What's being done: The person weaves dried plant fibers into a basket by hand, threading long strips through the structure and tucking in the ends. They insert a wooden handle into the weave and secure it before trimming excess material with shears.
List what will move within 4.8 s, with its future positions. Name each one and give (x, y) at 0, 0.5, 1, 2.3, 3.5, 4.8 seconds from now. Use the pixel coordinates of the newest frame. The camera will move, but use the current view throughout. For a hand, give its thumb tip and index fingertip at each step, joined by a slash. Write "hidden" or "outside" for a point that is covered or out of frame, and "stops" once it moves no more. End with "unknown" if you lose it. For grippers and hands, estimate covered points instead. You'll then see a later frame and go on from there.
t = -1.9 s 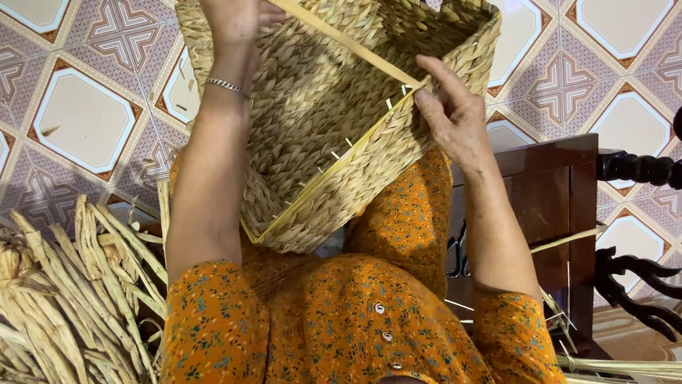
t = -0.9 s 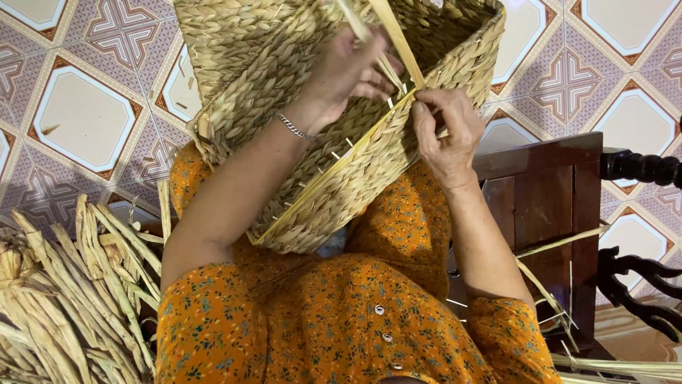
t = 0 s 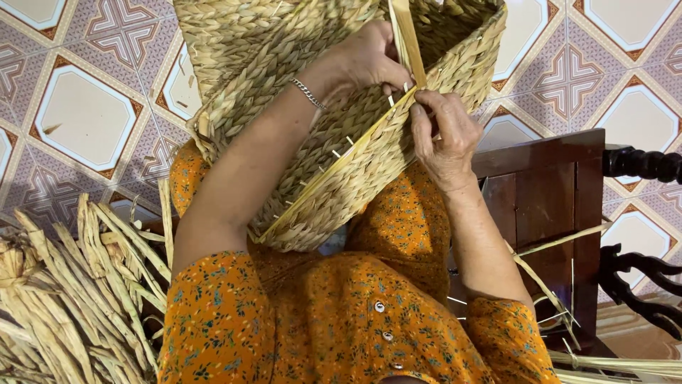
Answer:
long flat dried fiber strip: (401, 13) (390, 16) (396, 29) (418, 190) (309, 74) (339, 19)
left hand: (408, 83)/(408, 58) (408, 83)/(410, 68) (411, 94)/(415, 79) (410, 104)/(400, 106) (386, 74)/(388, 90) (351, 36)/(365, 54)
right hand: (419, 102)/(420, 96) (418, 99)/(423, 99) (431, 144)/(436, 150) (432, 187)/(427, 174) (414, 94)/(412, 78) (422, 114)/(409, 99)

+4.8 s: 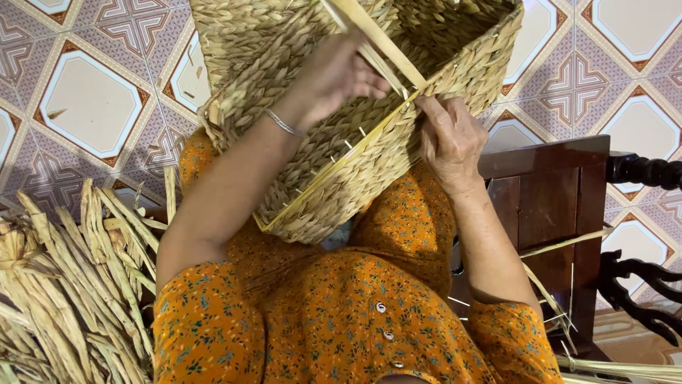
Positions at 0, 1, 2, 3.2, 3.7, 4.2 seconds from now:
long flat dried fiber strip: (354, 11) (370, 11) (420, 138) (421, 200) (409, 206) (385, 199)
left hand: (366, 29)/(378, 47) (409, 88)/(413, 79) (413, 106)/(418, 83) (408, 104)/(400, 105) (408, 104)/(400, 100) (411, 98)/(394, 107)
right hand: (433, 111)/(421, 95) (415, 105)/(425, 97) (444, 225)/(441, 226) (418, 161)/(415, 171) (408, 176)/(417, 197) (429, 143)/(418, 142)

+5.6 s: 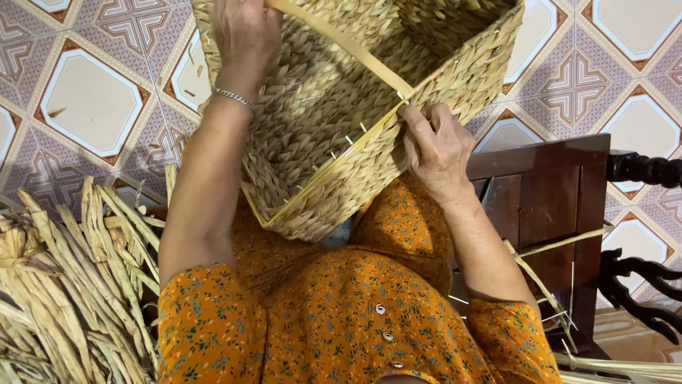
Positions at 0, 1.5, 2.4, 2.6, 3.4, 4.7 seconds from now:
long flat dried fiber strip: hidden (409, 8) (396, 38) (405, 111) (407, 176) (407, 197)
right hand: (411, 117)/(405, 107) (409, 111)/(418, 109) (425, 155)/(426, 171) (417, 214)/(417, 221) (421, 253)/(421, 248) (407, 170)/(414, 189)

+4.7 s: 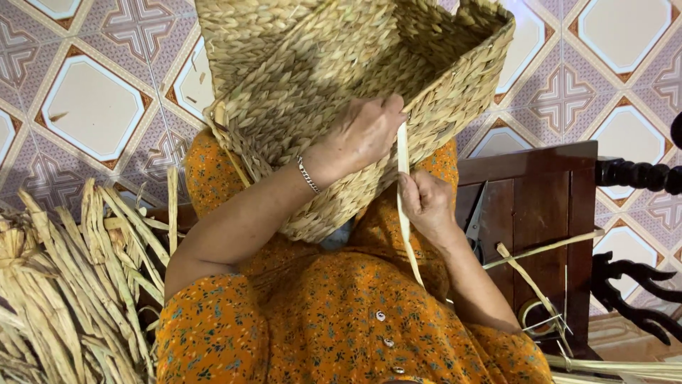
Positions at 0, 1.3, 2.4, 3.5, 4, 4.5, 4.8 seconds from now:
long flat dried fiber strip: (404, 203) (336, 59) (354, 61) (389, 59) (394, 89) (414, 193) (411, 195)
left hand: (398, 116)/(389, 117) (320, 33)/(301, 14) (383, 115)/(385, 96) (387, 94)/(391, 94) (395, 149)/(361, 66) (391, 136)/(403, 78) (389, 133)/(398, 108)
right hand: (404, 177)/(411, 196) (397, 135)/(397, 121) (407, 140)/(399, 122) (418, 140)/(418, 148) (439, 162)/(430, 167) (442, 272)/(439, 273) (431, 277)/(432, 275)

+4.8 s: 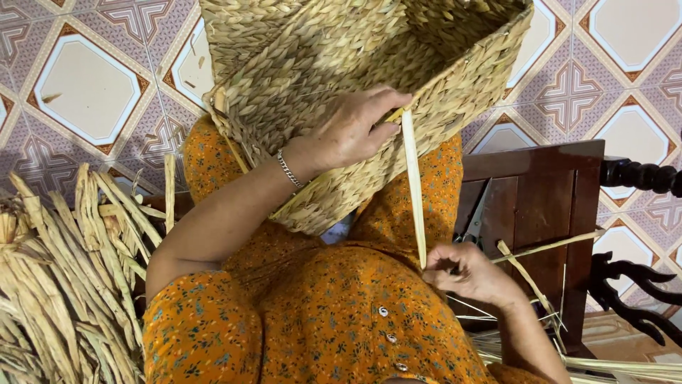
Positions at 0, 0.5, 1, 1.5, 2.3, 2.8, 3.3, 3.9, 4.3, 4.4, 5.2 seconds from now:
long flat dried fiber strip: (416, 190) (407, 192) (410, 190) (334, 102) (338, 59) (355, 60) (366, 57) (371, 59) (370, 66) (373, 65) (405, 178)
left hand: (397, 125)/(408, 99) (387, 112)/(391, 103) (393, 116)/(400, 95) (374, 98)/(379, 109) (321, 51)/(315, 19) (367, 76)/(376, 79) (387, 112)/(384, 91) (388, 112)/(385, 92) (391, 115)/(393, 92) (393, 112)/(396, 87) (392, 128)/(394, 87)
right hand: (433, 273)/(433, 271) (402, 158)/(399, 175) (406, 167)/(413, 189) (424, 106)/(424, 82) (396, 134)/(396, 121) (397, 135)/(397, 122) (399, 135)/(399, 123) (401, 136)/(404, 127) (398, 128)/(410, 121) (398, 127)/(407, 124) (424, 241)/(425, 241)

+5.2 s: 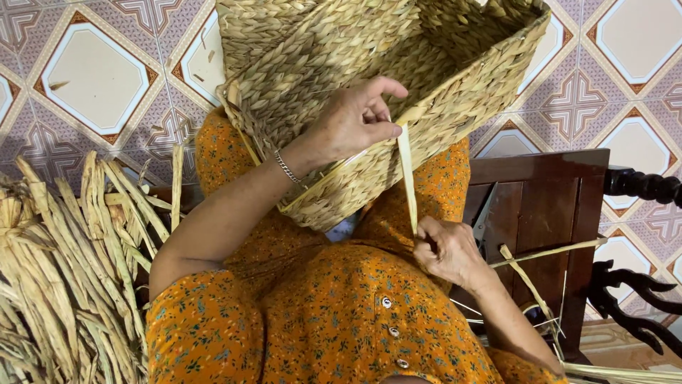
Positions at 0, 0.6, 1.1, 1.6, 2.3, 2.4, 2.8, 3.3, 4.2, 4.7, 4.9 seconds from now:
long flat dried fiber strip: (408, 179) (402, 174) (401, 191) (376, 173) (348, 76) (348, 68) (354, 59) (361, 70) (376, 66) (382, 69) (390, 68)
left hand: (399, 128)/(402, 88) (398, 122)/(396, 122) (396, 123)/(381, 130) (396, 126)/(406, 103) (334, 59)/(296, 11) (337, 73)/(334, 43) (350, 68)/(360, 81) (382, 115)/(384, 106) (389, 119)/(394, 106) stops
right hand: (426, 242)/(426, 243) (419, 217)/(414, 192) (398, 178)/(407, 196) (411, 168)/(410, 177) (393, 144)/(390, 127) (394, 145)/(389, 126) (400, 148)/(392, 130) (406, 150)/(395, 131) (402, 148)/(404, 132) (395, 136)/(405, 136) (396, 137)/(402, 136)

